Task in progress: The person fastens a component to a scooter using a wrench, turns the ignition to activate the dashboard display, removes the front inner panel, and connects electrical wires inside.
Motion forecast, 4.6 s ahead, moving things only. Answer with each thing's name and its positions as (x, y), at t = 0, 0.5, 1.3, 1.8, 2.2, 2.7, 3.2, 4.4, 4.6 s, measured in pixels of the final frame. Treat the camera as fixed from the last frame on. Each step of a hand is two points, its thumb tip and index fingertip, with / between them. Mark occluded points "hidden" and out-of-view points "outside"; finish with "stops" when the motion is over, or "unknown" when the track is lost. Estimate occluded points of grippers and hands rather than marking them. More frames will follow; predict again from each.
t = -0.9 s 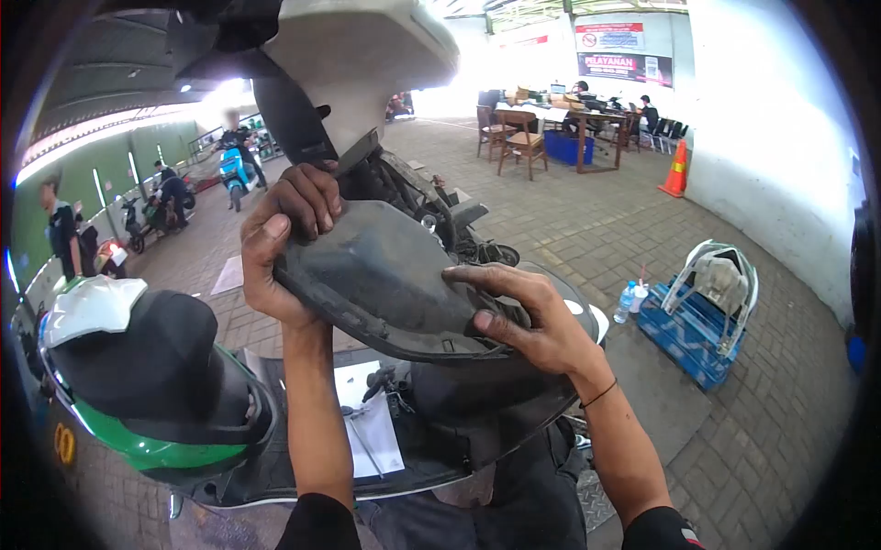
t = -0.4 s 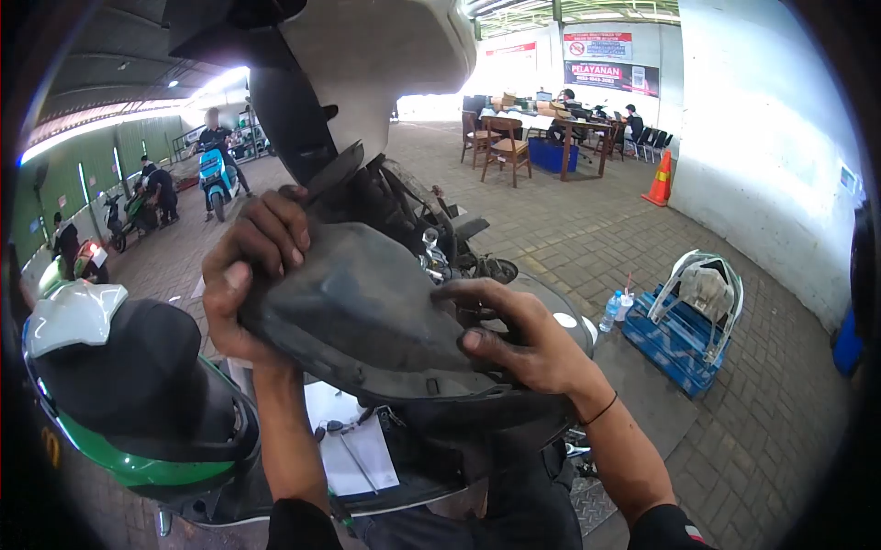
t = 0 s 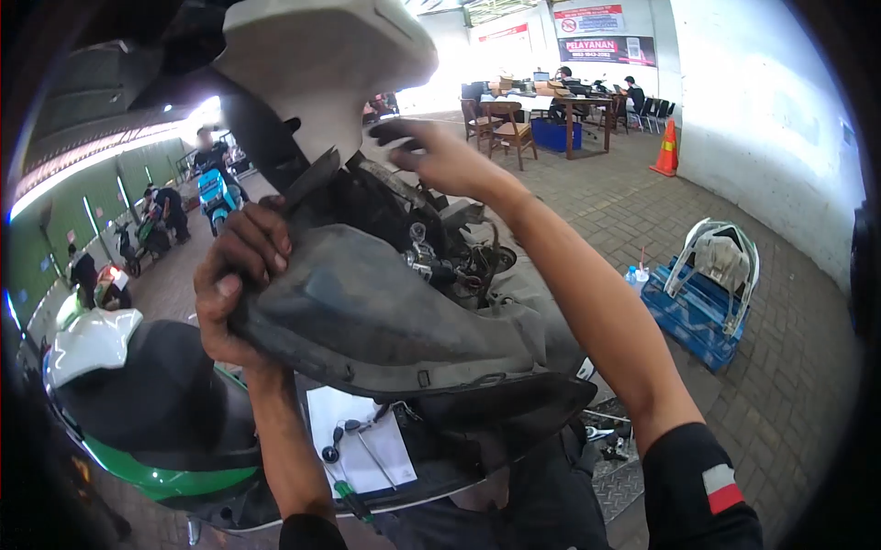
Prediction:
dark grey plastic inner panel: (379, 323) (377, 337) (363, 360) (364, 358) (336, 353) (342, 344) (345, 329) (356, 345) (356, 345)
black cable with metal end bracket: (491, 231) (491, 231) (491, 231) (491, 231) (491, 231) (491, 231) (523, 228) (442, 240) (445, 248)
left hand: (231, 297)/(262, 284) (237, 292)/(265, 283) (228, 293)/(248, 288) (218, 305)/(244, 296) (177, 312)/(198, 300) (182, 304)/(202, 294) (190, 297)/(207, 277) (445, 234)/(437, 226) (439, 239)/(433, 229)
right hand: (388, 150)/(378, 136) (358, 156)/(342, 145) (338, 147)/(330, 145) (336, 153)/(319, 146) (331, 167)/(319, 159) (518, 162)/(497, 149) (534, 227)/(530, 210) (454, 245)/(455, 230) (444, 274)/(458, 228)

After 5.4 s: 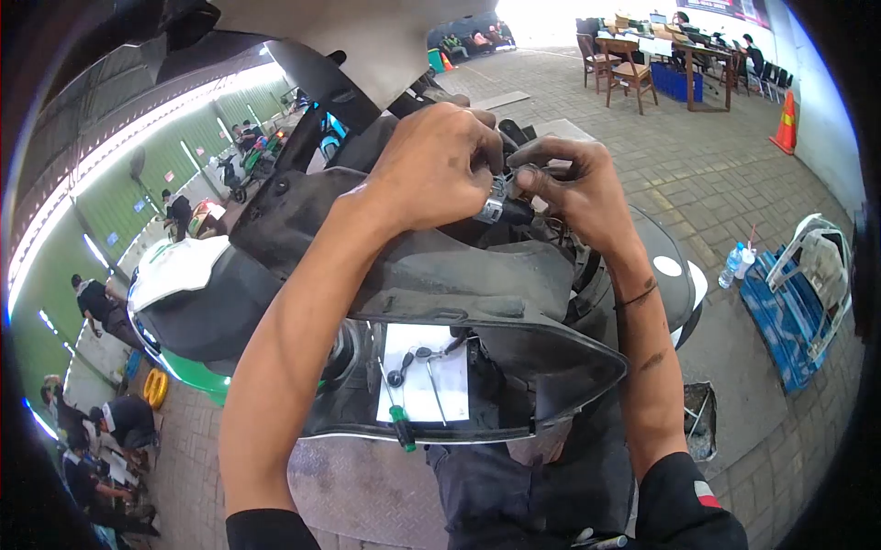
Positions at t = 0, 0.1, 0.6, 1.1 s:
left hand: (480, 170)/(487, 160) (487, 172)/(489, 162) (507, 177)/(500, 162) (507, 172)/(501, 160)
right hand: (516, 179)/(513, 167) (517, 176)/(516, 163) (503, 201)/(522, 155) (531, 184)/(531, 161)

